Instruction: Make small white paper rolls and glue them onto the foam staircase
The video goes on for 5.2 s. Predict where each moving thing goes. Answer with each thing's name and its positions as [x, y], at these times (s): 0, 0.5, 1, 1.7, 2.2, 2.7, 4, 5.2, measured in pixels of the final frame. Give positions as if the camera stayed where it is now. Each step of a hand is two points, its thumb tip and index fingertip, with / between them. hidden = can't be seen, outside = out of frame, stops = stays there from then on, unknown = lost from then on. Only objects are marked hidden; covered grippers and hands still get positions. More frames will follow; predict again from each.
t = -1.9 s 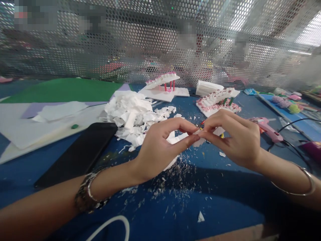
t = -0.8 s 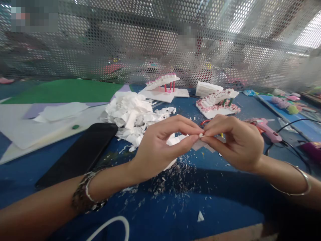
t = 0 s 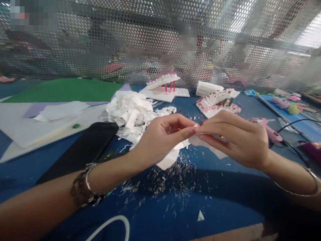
small white paper strip: [200, 139] [198, 138] [201, 139] [205, 144] [204, 143] [204, 145] [199, 138] [202, 143]
left hand: [197, 130]/[198, 131] [198, 132]/[200, 135] [197, 134]/[204, 134] [196, 133]/[196, 128] [197, 135]/[208, 133] [198, 139]/[205, 141] [196, 131]/[203, 133] [196, 134]/[197, 134]
right hand: [204, 141]/[196, 135] [205, 135]/[202, 138] [202, 132]/[205, 133] [202, 133]/[204, 135] [201, 136]/[206, 135] [200, 139]/[209, 137] [203, 131]/[201, 134] [202, 131]/[203, 133]

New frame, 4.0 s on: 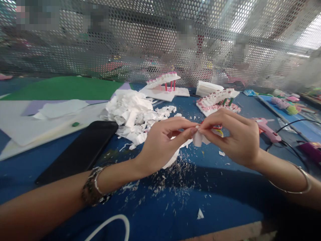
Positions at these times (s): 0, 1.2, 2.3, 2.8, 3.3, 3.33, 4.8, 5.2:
left hand: [196, 130]/[203, 132] [196, 132]/[198, 132] [195, 126]/[193, 130] [197, 130]/[199, 132] [200, 137]/[201, 134] [199, 136]/[201, 134] [197, 140]/[204, 141] [201, 140]/[205, 143]
right hand: [204, 130]/[201, 133] [203, 130]/[204, 131] [200, 138]/[199, 129] [204, 132]/[201, 133] [200, 129]/[204, 131] [200, 129]/[203, 131] [203, 139]/[210, 139] [204, 143]/[211, 134]

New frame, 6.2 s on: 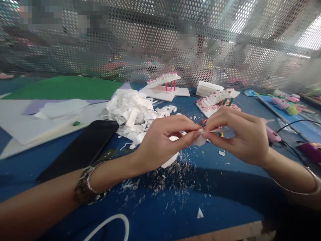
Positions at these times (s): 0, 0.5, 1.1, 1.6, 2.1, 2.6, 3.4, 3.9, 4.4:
left hand: [198, 135]/[203, 138] [194, 132]/[204, 134] [197, 134]/[204, 133] [199, 136]/[198, 134] [197, 132]/[198, 134] [196, 133]/[202, 133] [198, 129]/[202, 130] [199, 132]/[205, 132] [199, 136]/[204, 134]
right hand: [205, 134]/[208, 136] [207, 133]/[207, 132] [205, 142]/[207, 140] [205, 137]/[207, 137] [203, 136]/[205, 136] [201, 136]/[207, 135] [207, 138]/[198, 134] [205, 134]/[204, 135] [202, 133]/[206, 134]

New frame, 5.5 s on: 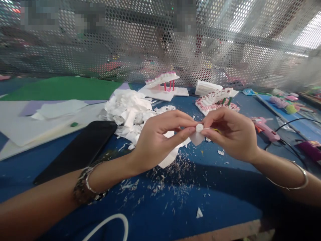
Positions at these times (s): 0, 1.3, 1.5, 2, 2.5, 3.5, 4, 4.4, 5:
left hand: [195, 130]/[201, 131] [197, 130]/[198, 124] [195, 128]/[197, 120] [196, 129]/[192, 123] [196, 130]/[193, 126] [200, 139]/[201, 124] [196, 132]/[202, 114] [194, 133]/[198, 111] [193, 132]/[199, 131]
right hand: [200, 133]/[206, 131] [205, 131]/[207, 135] [197, 135]/[201, 120] [201, 135]/[193, 133] [207, 138]/[199, 138] [200, 134]/[202, 135] [204, 133]/[207, 133] [203, 137]/[208, 135] [202, 141]/[205, 145]

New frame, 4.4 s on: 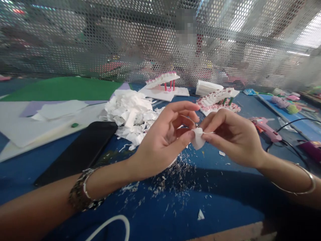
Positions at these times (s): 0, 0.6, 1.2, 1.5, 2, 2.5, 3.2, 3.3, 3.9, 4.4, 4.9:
small white paper strip: [199, 137] [199, 136] [201, 139] [196, 131] [196, 134] [198, 138] [199, 134] [199, 133] [201, 136] [203, 140] [200, 137]
left hand: [195, 134]/[200, 112] [194, 133]/[201, 133] [197, 142]/[206, 141] [196, 131]/[197, 131] [196, 131]/[196, 131] [199, 136]/[200, 137] [199, 138]/[205, 135] [197, 137]/[205, 133] [197, 142]/[208, 118] [198, 146]/[207, 141] [198, 144]/[209, 129]
right hand: [205, 139]/[210, 137] [204, 142]/[207, 146] [204, 142]/[207, 142] [204, 142]/[200, 141] [208, 140]/[198, 134] [206, 141]/[204, 138] [207, 134]/[208, 137] [206, 134]/[208, 137] [206, 142]/[211, 147] [205, 144]/[216, 142] [206, 142]/[206, 143]

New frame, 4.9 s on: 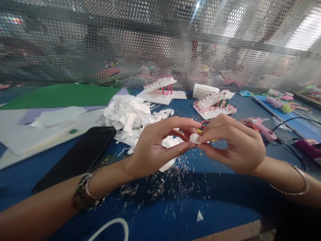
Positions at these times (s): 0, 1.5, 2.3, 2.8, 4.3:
left hand: [193, 145]/[202, 130] [194, 141]/[193, 137] [192, 139]/[190, 135] [193, 138]/[188, 135] [196, 141]/[196, 134]
right hand: [200, 143]/[199, 144] [193, 147]/[199, 135] [197, 138]/[196, 137] [198, 139]/[199, 136] [200, 143]/[203, 143]

